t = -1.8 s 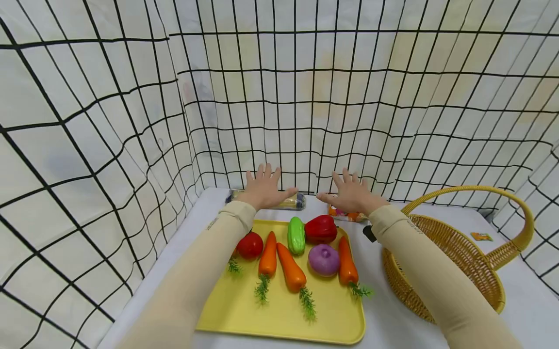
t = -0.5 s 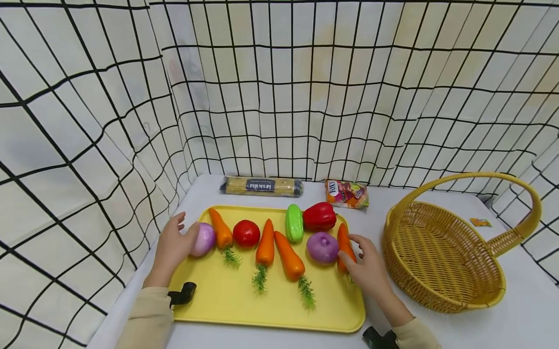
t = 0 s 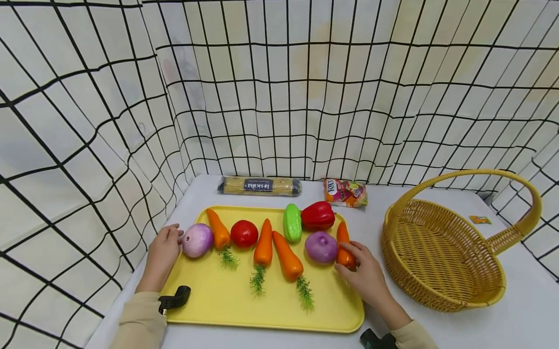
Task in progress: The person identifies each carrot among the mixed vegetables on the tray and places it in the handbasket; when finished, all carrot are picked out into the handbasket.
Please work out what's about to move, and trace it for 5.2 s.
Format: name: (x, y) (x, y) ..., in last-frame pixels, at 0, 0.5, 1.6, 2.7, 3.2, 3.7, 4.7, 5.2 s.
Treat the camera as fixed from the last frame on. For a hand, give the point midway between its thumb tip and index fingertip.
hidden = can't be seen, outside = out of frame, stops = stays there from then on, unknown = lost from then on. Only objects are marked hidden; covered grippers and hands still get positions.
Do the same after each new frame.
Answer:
orange carrot with green leaves: (344, 246) (345, 248) (351, 239) (403, 231) (432, 237) (447, 240) (432, 238) (425, 244)
left hand: (166, 225) (169, 227) (172, 231) (179, 235) stops
right hand: (326, 252) (328, 254) (346, 243) (416, 229) (452, 231) (468, 233) (427, 236) (416, 242)

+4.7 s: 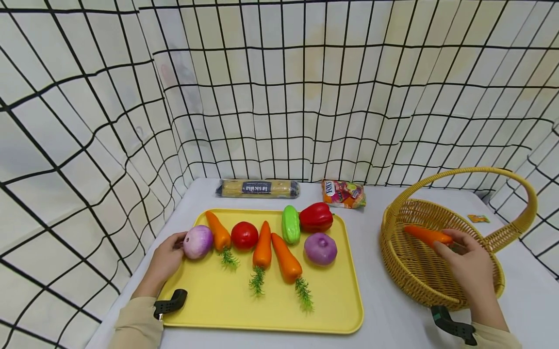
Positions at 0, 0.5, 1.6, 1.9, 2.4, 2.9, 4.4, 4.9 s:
orange carrot with green leaves: (428, 236) (423, 241) (404, 245) stops
right hand: (425, 236) (415, 242) (414, 230) (384, 236) (335, 254) (310, 263) (280, 276) (291, 266)

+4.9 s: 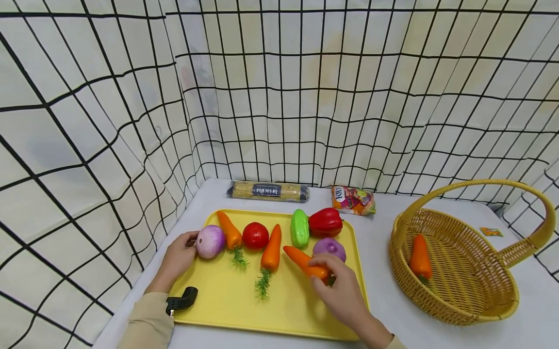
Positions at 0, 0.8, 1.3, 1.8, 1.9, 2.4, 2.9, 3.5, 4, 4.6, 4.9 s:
orange carrot with green leaves: (306, 264) (355, 241) (376, 237) (394, 236) (396, 237) (410, 242) (441, 249) (455, 246) (438, 246) (428, 252) (410, 249)
right hand: (300, 269) (352, 247) (373, 244) (393, 242) (398, 242) (421, 242) (456, 245) (467, 244) (437, 245) (428, 249) (433, 245)

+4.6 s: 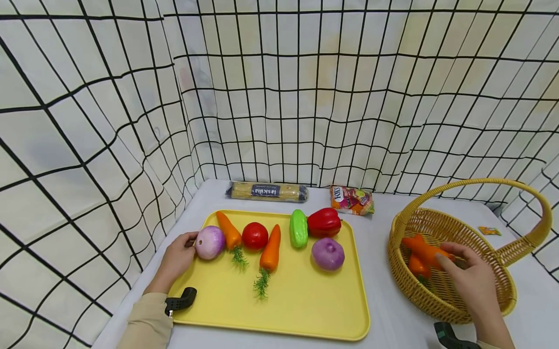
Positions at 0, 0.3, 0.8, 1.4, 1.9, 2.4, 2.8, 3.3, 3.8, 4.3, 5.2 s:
orange carrot with green leaves: (425, 251) (409, 249) stops
orange carrot with green leaves: (271, 249) (271, 249) (271, 249) (271, 249) (271, 249) (271, 249) (271, 249) (271, 248) (273, 251) (280, 254) (300, 247)
right hand: (426, 248) (431, 244) (421, 243) (367, 255) (327, 267) (283, 261) (265, 258) (256, 261) (253, 267) (266, 269) (293, 261)

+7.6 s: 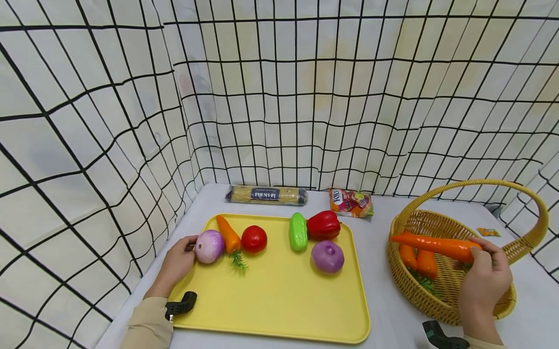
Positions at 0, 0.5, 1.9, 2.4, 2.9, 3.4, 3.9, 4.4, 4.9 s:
orange carrot with green leaves: (439, 246) (450, 248) (421, 248) stops
right hand: (463, 240) (475, 243) (442, 242) (422, 239) (369, 250) (328, 266) (306, 266) (264, 253) (232, 238)

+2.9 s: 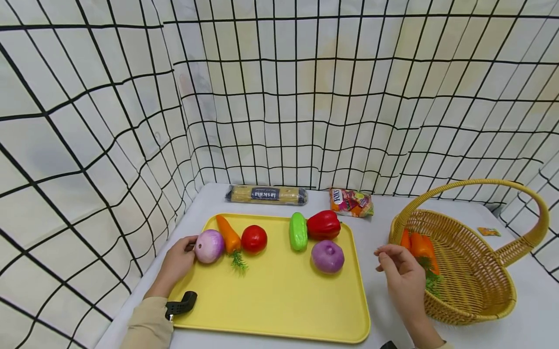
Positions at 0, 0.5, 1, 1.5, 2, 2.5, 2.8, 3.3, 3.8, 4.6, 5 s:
orange carrot with green leaves: (229, 236) (229, 236) (229, 236) (229, 236) (229, 236) (229, 234) (231, 233) (229, 231) (231, 233) (236, 242) (247, 246)
round red tomato: (254, 238) (254, 238) (254, 238) (254, 238) (254, 238) (254, 238) (248, 234) (261, 230) (265, 228) stops
right hand: (369, 250) (328, 266) (306, 266) (264, 253) (232, 238) (222, 233) (225, 230) (218, 235) (221, 241) (231, 255) (242, 252)

